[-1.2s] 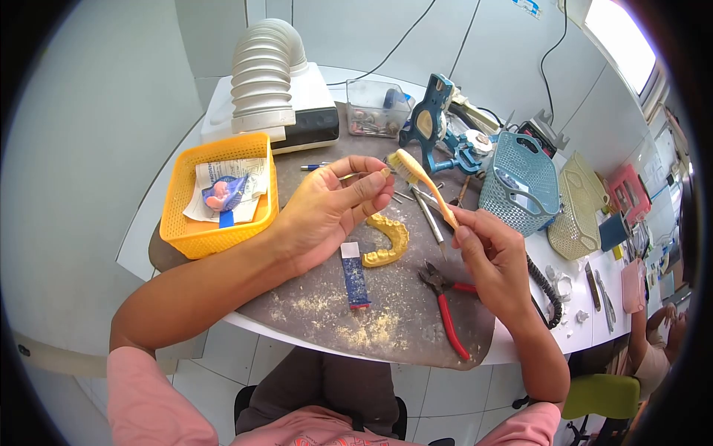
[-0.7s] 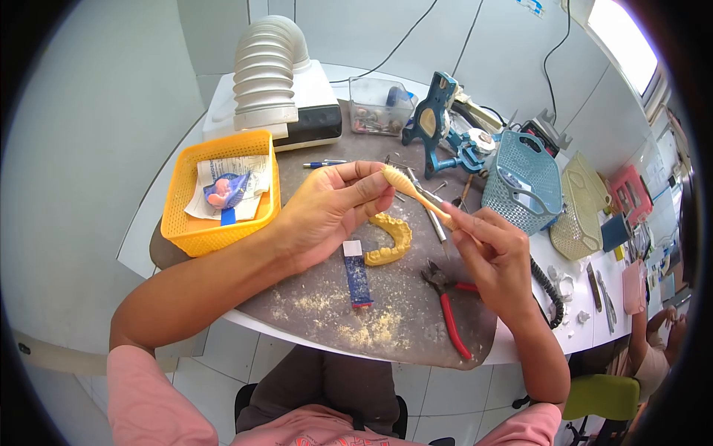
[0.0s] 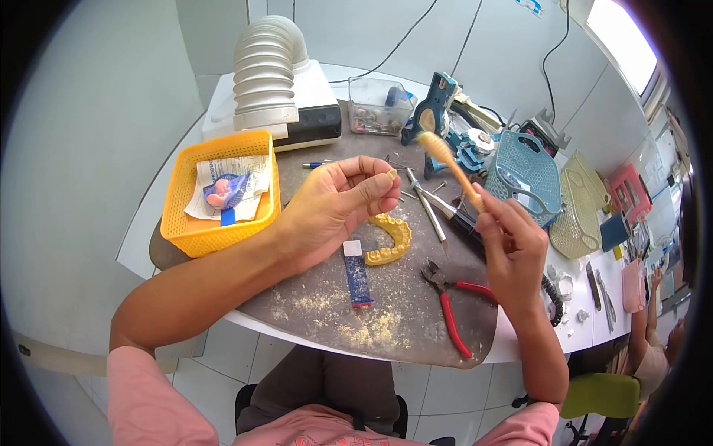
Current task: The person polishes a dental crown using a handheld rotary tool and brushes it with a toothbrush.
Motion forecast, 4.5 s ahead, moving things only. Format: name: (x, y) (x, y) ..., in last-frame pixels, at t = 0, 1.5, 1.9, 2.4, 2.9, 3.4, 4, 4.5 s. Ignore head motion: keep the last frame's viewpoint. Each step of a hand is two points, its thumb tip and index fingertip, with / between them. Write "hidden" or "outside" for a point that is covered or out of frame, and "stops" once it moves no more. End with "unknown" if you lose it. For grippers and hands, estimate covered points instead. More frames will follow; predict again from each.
pale orange toothbrush: (457, 172) (429, 197) (445, 181) (440, 184) (433, 185) (445, 181) (470, 168) (441, 186)
left hand: (385, 176)/(392, 172) (376, 164)/(390, 175) (377, 165)/(387, 173) (377, 170)/(383, 162) (377, 171)/(382, 165) (380, 174)/(388, 172) (380, 175)/(385, 169) (378, 169)/(387, 167)
right hand: (481, 219)/(474, 190) (465, 229)/(456, 196) (478, 221)/(473, 189) (472, 223)/(465, 196) (467, 228)/(456, 203) (480, 222)/(474, 191) (482, 220)/(478, 190) (471, 225)/(466, 197)

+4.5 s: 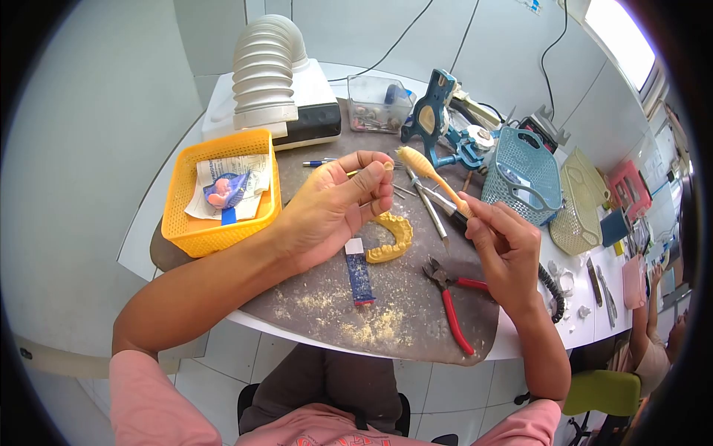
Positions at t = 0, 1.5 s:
pale orange toothbrush: (441, 183) (463, 164)
small dental crown: (389, 166) (394, 185)
left hand: (378, 167)/(387, 165) (386, 189)/(388, 178)
right hand: (472, 222)/(466, 194) (492, 202)/(491, 177)

